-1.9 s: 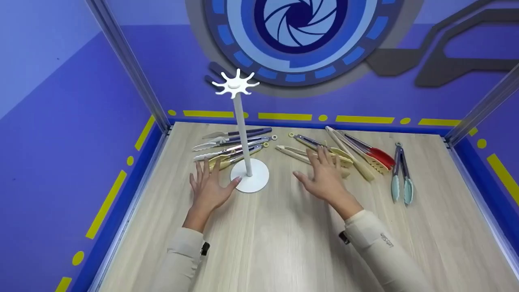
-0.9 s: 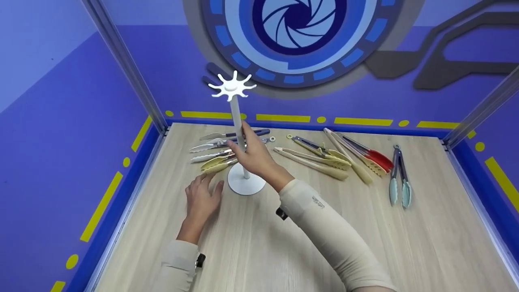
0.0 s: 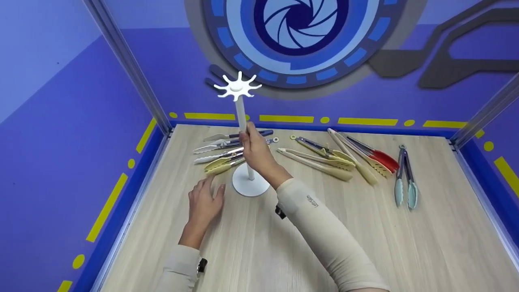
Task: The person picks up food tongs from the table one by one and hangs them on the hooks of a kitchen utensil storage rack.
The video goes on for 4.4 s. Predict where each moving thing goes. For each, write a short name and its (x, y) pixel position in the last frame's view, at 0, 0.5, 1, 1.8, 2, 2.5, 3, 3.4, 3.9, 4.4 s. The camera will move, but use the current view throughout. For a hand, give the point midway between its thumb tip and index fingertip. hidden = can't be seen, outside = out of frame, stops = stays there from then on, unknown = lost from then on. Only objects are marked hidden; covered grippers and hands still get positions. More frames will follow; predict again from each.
white utensil rack with hooks: (244, 137) (254, 140) (273, 142) (308, 146) stops
left hand: (222, 182) (219, 185) (226, 185) (227, 185) (227, 186) (229, 186) (229, 186) (229, 186) (235, 187) (245, 168)
right hand: (243, 136) (254, 138) (271, 141) (309, 142) (309, 143) (317, 130) (318, 100) stops

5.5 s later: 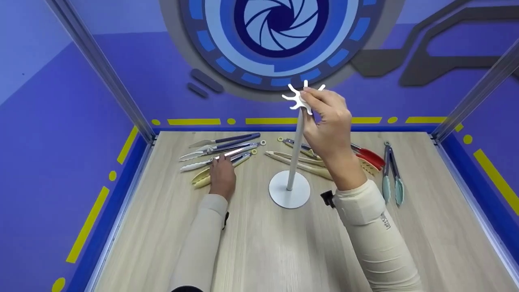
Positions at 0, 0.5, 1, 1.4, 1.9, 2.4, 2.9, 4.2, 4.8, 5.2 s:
yellow-tipped steel tongs: (225, 169) (223, 170) (223, 170) (223, 171) (225, 170) (230, 160) (237, 155) (253, 139) (260, 138) (266, 139)
left hand: (232, 166) (235, 167) (237, 169) (238, 169) (238, 168) (238, 158) (245, 152) (263, 136) (269, 136) (273, 138)

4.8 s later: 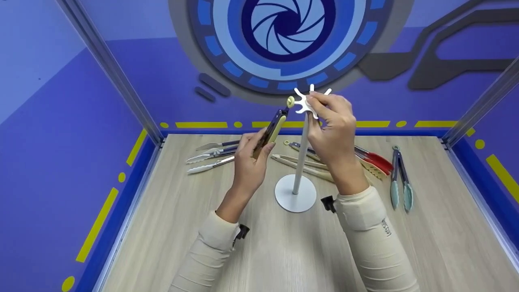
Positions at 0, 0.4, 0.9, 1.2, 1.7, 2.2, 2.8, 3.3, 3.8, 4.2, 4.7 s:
yellow-tipped steel tongs: (266, 141) (271, 143) (281, 147) (281, 148) (284, 149) (285, 147) (283, 146) (286, 146) (293, 145) (302, 149) (302, 149)
left hand: (274, 140) (279, 142) (286, 146) (286, 147) (290, 148) (292, 145) (292, 145) (292, 145) (293, 150) (285, 159) (276, 167)

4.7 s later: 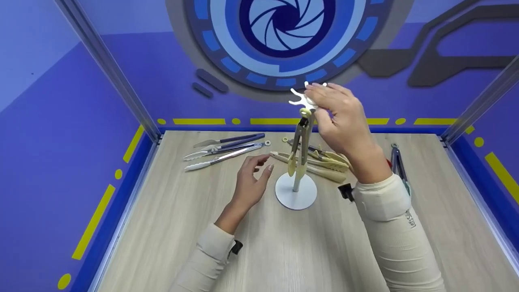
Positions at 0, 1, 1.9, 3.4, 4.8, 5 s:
white-tipped steel tongs: (225, 153) (225, 154) (227, 160) (226, 163) (243, 148) (244, 146)
left hand: (274, 164) (243, 160) (239, 158) (240, 164) (249, 148) (252, 148)

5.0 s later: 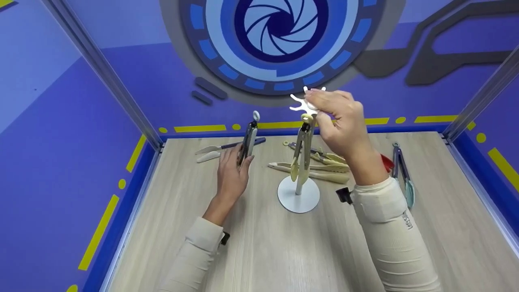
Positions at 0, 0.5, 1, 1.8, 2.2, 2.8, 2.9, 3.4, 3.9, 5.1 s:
white-tipped steel tongs: (244, 152) (252, 149) (263, 146) (269, 148) (273, 149) (280, 150) (283, 151) (289, 151) (288, 152) (293, 153)
left hand: (252, 153) (260, 150) (270, 149) (277, 152) (280, 153) (290, 154) (291, 155) (296, 158) (294, 155) (280, 161)

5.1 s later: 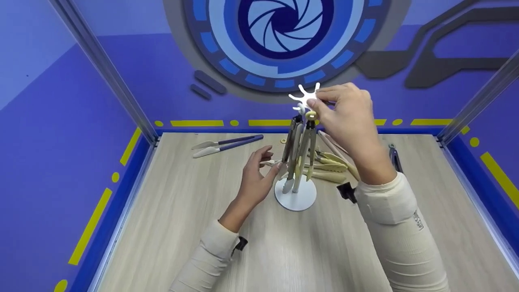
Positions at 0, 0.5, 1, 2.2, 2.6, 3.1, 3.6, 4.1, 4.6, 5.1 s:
blue-handled gray tongs: (227, 145) (227, 145) (227, 145) (228, 147) (229, 155) (228, 158) (227, 156) (230, 152) (236, 147) (242, 149)
left hand: (279, 158) (271, 164) (254, 163) (232, 153) (232, 158) (235, 161) (232, 160) (233, 156) (239, 150) (246, 150)

